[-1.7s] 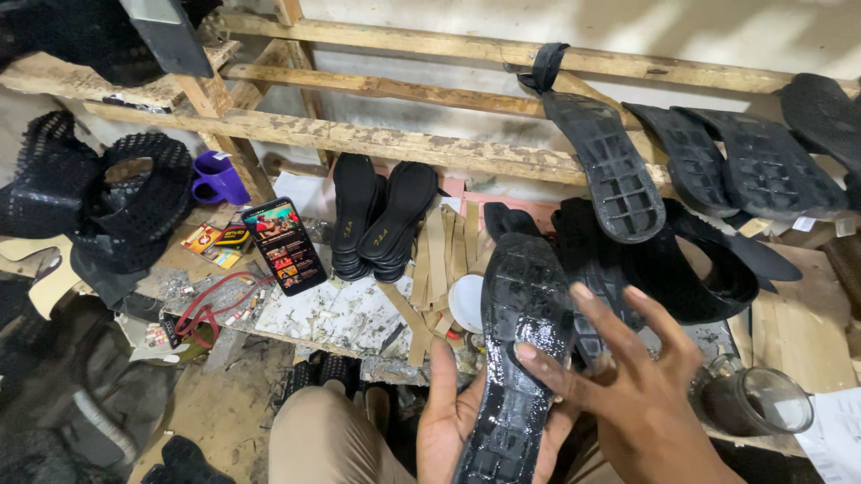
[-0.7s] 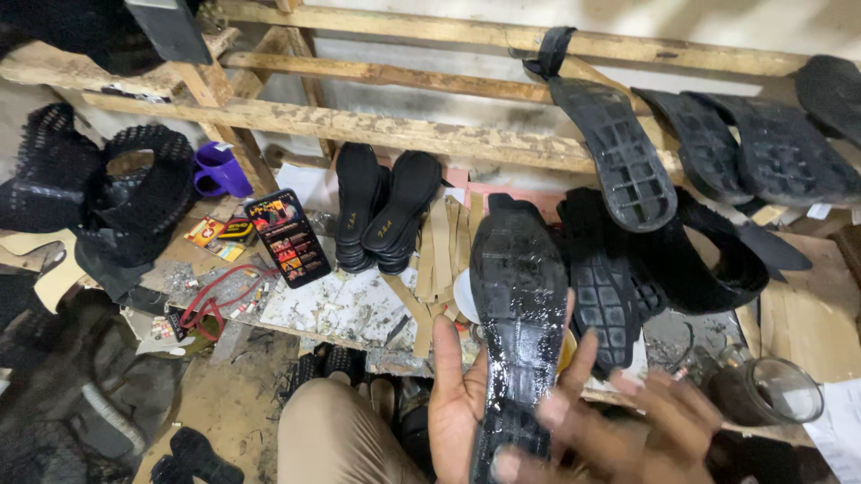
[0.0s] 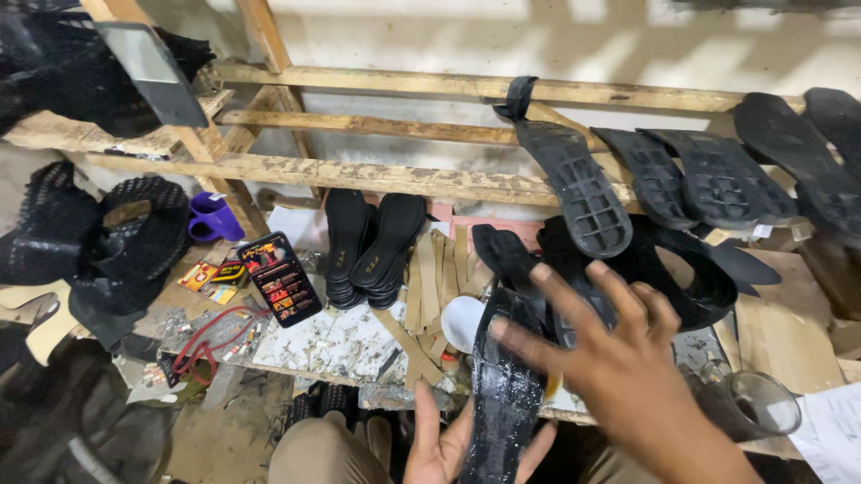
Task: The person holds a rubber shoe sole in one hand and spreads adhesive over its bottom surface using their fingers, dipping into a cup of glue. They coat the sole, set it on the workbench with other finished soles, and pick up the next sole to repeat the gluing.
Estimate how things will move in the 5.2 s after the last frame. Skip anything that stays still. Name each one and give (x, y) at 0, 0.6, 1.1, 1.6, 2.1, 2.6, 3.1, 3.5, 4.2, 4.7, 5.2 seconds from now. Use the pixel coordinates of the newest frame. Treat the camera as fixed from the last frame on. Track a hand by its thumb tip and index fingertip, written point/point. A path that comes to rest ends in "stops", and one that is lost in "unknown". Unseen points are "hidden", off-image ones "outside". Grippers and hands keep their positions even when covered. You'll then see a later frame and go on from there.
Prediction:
black rubber shoe sole: (507, 390) (413, 361) outside hidden hidden hidden hidden hidden hidden hidden hidden
black rubber shoe sole: (572, 285) (572, 285) (572, 285) (572, 285) (580, 307) (643, 375) (510, 420) (496, 423) (475, 398) (446, 408) (444, 418)
left hand: (414, 387)/(507, 365) (337, 397)/(372, 329) (445, 389)/(480, 295) (367, 398)/(398, 364) (478, 395)/(490, 382) (625, 419)/(590, 338) (437, 424)/(523, 397) (392, 432)/(507, 391) (370, 429)/(498, 383) (399, 392)/(462, 372) (455, 452)/(442, 397)
right hand: (582, 372)/(504, 355) (475, 383)/(503, 343) outside (401, 145)/outside (581, 395)/(583, 329) (719, 375)/(762, 316) (549, 385)/(569, 304) (535, 365)/(540, 296) (543, 399)/(527, 356) (544, 398)/(537, 347) (532, 407)/(528, 367)

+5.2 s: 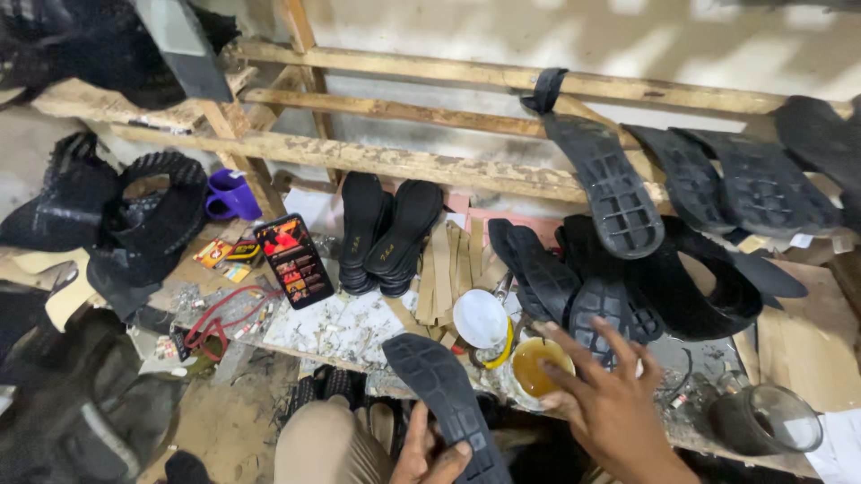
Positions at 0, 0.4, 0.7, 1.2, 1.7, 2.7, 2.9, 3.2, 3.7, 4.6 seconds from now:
black rubber shoe sole: (451, 410) (477, 420) (476, 414) (494, 417) (472, 413) (425, 369) (416, 373) (451, 372) (472, 443) (454, 433)
left hand: (461, 444)/(450, 389) (471, 431)/(465, 388) (468, 421)/(464, 384) (479, 424)/(483, 385) (468, 409)/(473, 370) (472, 400)/(406, 358) (465, 402)/(401, 364) (420, 409)/(363, 352) (473, 424)/(460, 371) (458, 464)/(447, 403)
right hand: (543, 404)/(541, 364) (556, 427)/(558, 394) (571, 417)/(554, 391) (546, 424)/(520, 395) (542, 444)/(512, 436) (534, 442)/(509, 434) (517, 445)/(498, 431) (573, 429)/(559, 394) (541, 427)/(499, 414) (543, 403)/(547, 372)

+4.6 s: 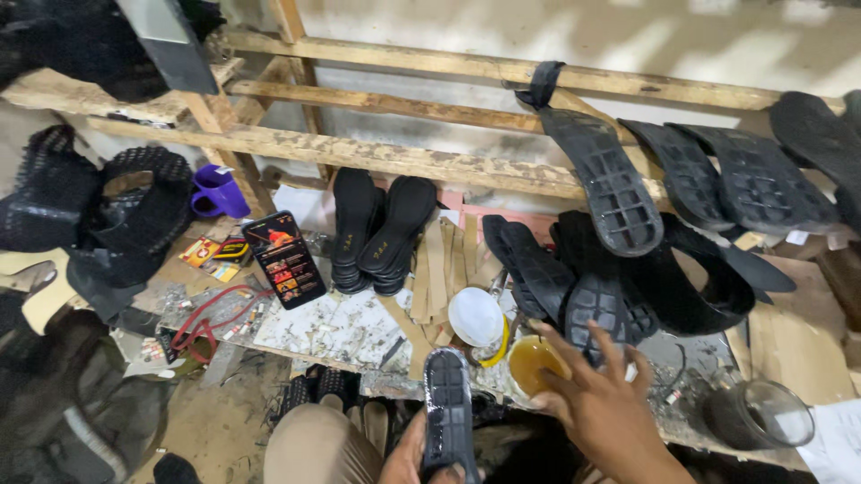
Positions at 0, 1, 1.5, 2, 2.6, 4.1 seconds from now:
black rubber shoe sole: (449, 430) (475, 431) (459, 413) (492, 416) (469, 402) (417, 339)
left hand: (453, 462)/(442, 401) (469, 469)/(465, 398) (471, 458)/(450, 391) (493, 477)/(482, 397) (479, 461)/(466, 381) (463, 366)/(392, 318)
right hand: (539, 400)/(543, 368) (540, 451)/(500, 431) (551, 402)/(544, 379) (545, 412)/(513, 398) (534, 444)/(504, 429) (508, 406)/(512, 404)

